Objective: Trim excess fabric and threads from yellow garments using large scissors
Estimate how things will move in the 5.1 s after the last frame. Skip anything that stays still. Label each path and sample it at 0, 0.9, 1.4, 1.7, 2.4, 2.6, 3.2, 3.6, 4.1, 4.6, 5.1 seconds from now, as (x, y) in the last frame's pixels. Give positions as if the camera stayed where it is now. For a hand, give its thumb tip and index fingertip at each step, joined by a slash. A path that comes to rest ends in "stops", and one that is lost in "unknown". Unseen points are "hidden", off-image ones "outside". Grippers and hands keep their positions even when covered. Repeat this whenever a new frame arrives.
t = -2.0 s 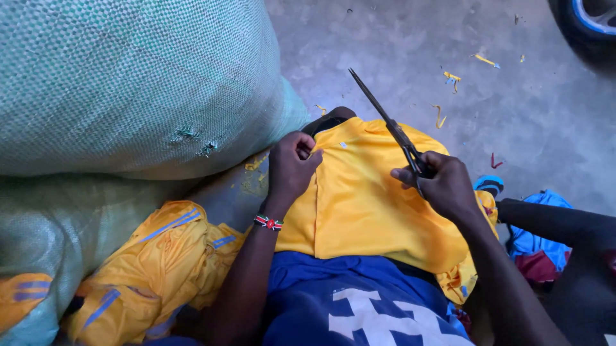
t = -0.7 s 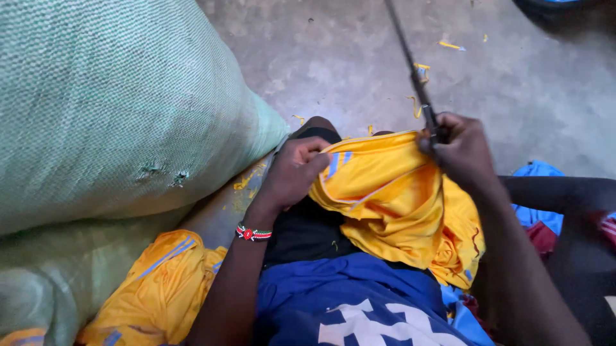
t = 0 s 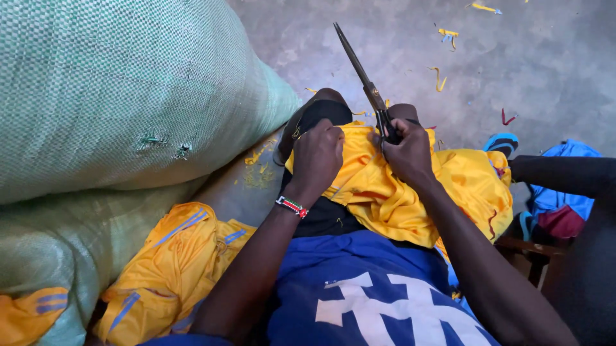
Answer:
large black-handled scissors: (372, 95) (409, 148) (398, 146) (460, 118) (400, 101) (394, 100) (408, 97) (404, 117) (417, 166) (405, 164) (393, 164)
yellow jersey with blue stripes: (399, 187) (401, 187) (401, 187) (413, 186) (379, 156) (380, 155) (393, 156) (386, 158) (386, 169) stops
left hand: (340, 143)/(342, 141) (335, 131)/(339, 133) (320, 188)/(305, 134) (349, 164)/(354, 143) (298, 165)/(283, 158) (329, 149)/(328, 132) (349, 157)/(346, 156) (336, 155)/(339, 154) stops
right hand: (377, 140)/(386, 139) (441, 180)/(457, 173) (408, 198)/(415, 187) (441, 176)/(454, 170) (405, 146)/(409, 142) (396, 145)/(403, 141) (405, 140)/(413, 144) (415, 163)/(425, 151) (443, 198)/(468, 189) (442, 193)/(456, 178) (445, 199)/(443, 178)

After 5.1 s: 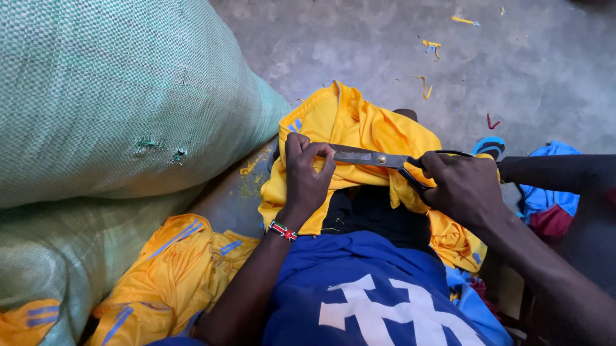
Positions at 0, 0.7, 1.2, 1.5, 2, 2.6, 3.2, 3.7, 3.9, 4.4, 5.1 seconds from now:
large black-handled scissors: (383, 160) (388, 147) (399, 135) (391, 131) (391, 126) (380, 121) (361, 109) (365, 106) (366, 114) (364, 114) (383, 137)
yellow jersey with blue stripes: (375, 163) (375, 160) (374, 158) (369, 158) (374, 156) (363, 152) (357, 153) (357, 153) (357, 153) (360, 155) (349, 166)
left hand: (329, 151)/(329, 152) (303, 144)/(300, 143) (275, 130)/(273, 144) (279, 169)/(268, 173) (327, 94)/(320, 87) (294, 92)/(294, 90) (287, 95)/(288, 97) (287, 99)/(289, 102) (286, 96)/(288, 100) (291, 98)/(293, 101) (273, 211)/(270, 211)
right hand: (434, 190)/(432, 170) (419, 178)/(431, 171) (404, 180)/(416, 174) (410, 178)/(409, 174) (407, 173)/(407, 171) (414, 160)/(417, 144) (404, 141)/(407, 125) (411, 144)/(413, 128) (413, 150)/(412, 133) (408, 144)/(408, 129) (403, 176)/(413, 165)

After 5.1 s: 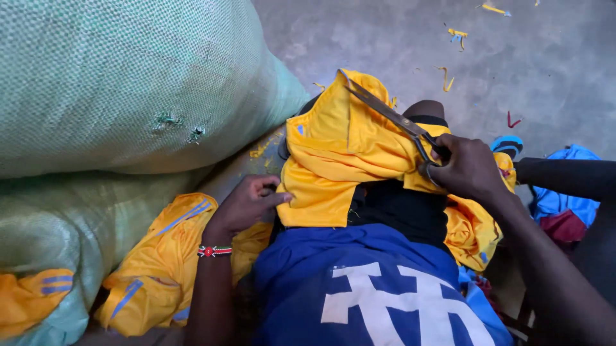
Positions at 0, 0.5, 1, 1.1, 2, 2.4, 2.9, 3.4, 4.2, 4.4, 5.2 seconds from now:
large black-handled scissors: (408, 126) (442, 164) (473, 119) (467, 117) (360, 113) (371, 90) (360, 103) (360, 105) (382, 154) (393, 149) (389, 149)
yellow jersey with blue stripes: (371, 154) (391, 165) (401, 167) (403, 166) (396, 152) (409, 163) (398, 158) (398, 159) (389, 178) (387, 173) (389, 173)
left hand: (289, 194)/(286, 195) (291, 109)/(286, 103) (283, 146)/(287, 154) (294, 152)/(295, 159) (322, 121)/(322, 144) (333, 133)/(327, 105) (327, 158)/(316, 134) (311, 145)/(312, 143) (298, 149)/(304, 147) (301, 153)/(305, 148) (305, 149)/(308, 151)
right hand: (426, 168)/(437, 158) (443, 212)/(475, 213) (461, 167)/(486, 174) (455, 166)/(477, 172) (372, 167)/(378, 156) (377, 136)/(380, 134) (371, 142)/(373, 136) (374, 147)/(375, 141) (409, 190)/(448, 173) (423, 189)/(461, 170) (446, 181)/(459, 170)

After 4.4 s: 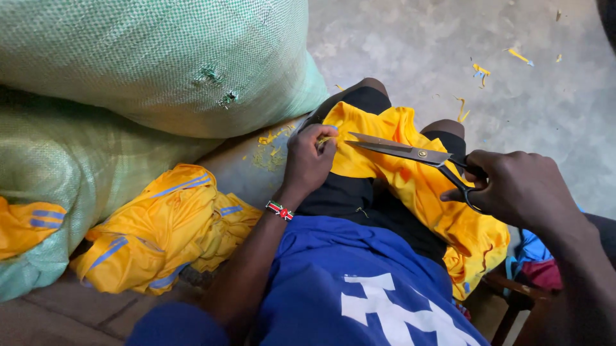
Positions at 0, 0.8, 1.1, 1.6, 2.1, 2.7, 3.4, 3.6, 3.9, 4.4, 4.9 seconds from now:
large black-handled scissors: (423, 155) (417, 154) (416, 158) (405, 151) (407, 150) (412, 158) (420, 144) (412, 151) stops
left hand: (330, 140)/(336, 136) (333, 137)/(336, 140) (332, 135)/(335, 138) (335, 137)/(337, 138) (325, 133)/(330, 135) (328, 142)/(331, 144) (298, 144)/(291, 133) (310, 134)/(309, 128) (348, 144)/(339, 137) (344, 144)/(345, 141) (328, 133)/(334, 130)
right hand: (445, 198)/(485, 187) (468, 195)/(483, 187) (465, 196)/(480, 185) (443, 190)/(462, 176) (448, 186)/(465, 180) (458, 195)/(471, 185) (445, 184)/(467, 181) (423, 191)/(454, 187) (422, 194)/(440, 186) (416, 193)/(436, 187) (416, 192)/(435, 187)

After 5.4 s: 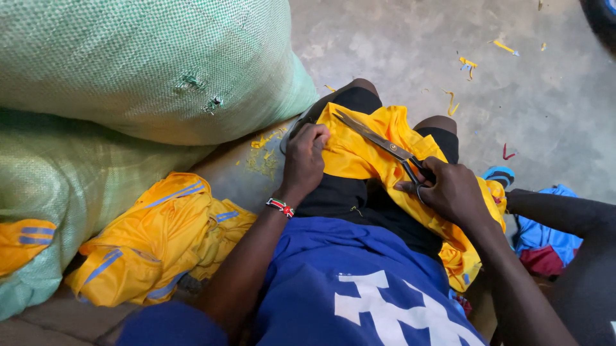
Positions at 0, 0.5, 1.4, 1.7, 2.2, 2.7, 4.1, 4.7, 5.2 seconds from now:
left hand: (320, 131)/(330, 135) (325, 141)/(330, 136) (319, 134)/(326, 136) (314, 130)/(321, 131) (316, 125)/(320, 125) (314, 128)/(319, 129) (328, 134)/(332, 141) (337, 144)/(333, 140) (322, 134)/(328, 137)
right hand: (404, 187)/(423, 181) (403, 187)/(424, 181) (437, 195)/(452, 186) (446, 194)/(452, 190) (415, 188)/(439, 179) (427, 194)/(432, 175) (406, 191)/(421, 184) stops

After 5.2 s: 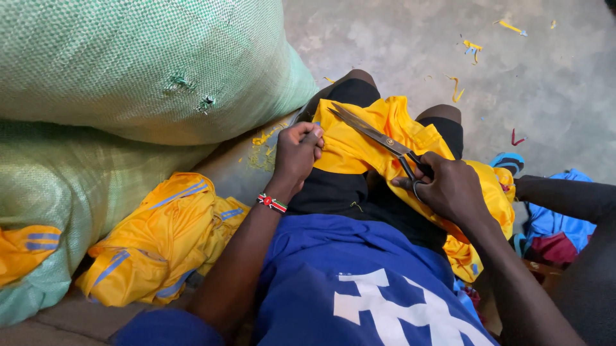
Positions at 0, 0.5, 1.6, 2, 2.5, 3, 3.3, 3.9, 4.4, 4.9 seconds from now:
large black-handled scissors: (391, 143) (392, 143) (383, 134) (382, 135) (382, 138) (395, 153) (401, 157) (390, 153) (409, 141) (364, 134)
left hand: (318, 129)/(324, 132) (312, 130)/(318, 129) (331, 143)/(332, 137) (316, 142)/(321, 136) (321, 139)/(324, 138) (311, 138)/(313, 143) (315, 136)/(316, 140) (319, 137)/(318, 140) (273, 135)/(269, 131) (321, 157)/(317, 153)
right hand: (405, 183)/(420, 177) (412, 185)/(418, 173) (389, 170)/(409, 166) (388, 171)/(408, 167) (389, 175)/(409, 171) (408, 192)/(439, 186) (430, 195)/(460, 185) (413, 192)/(442, 177) (432, 182)/(459, 176) (366, 183)/(384, 181)

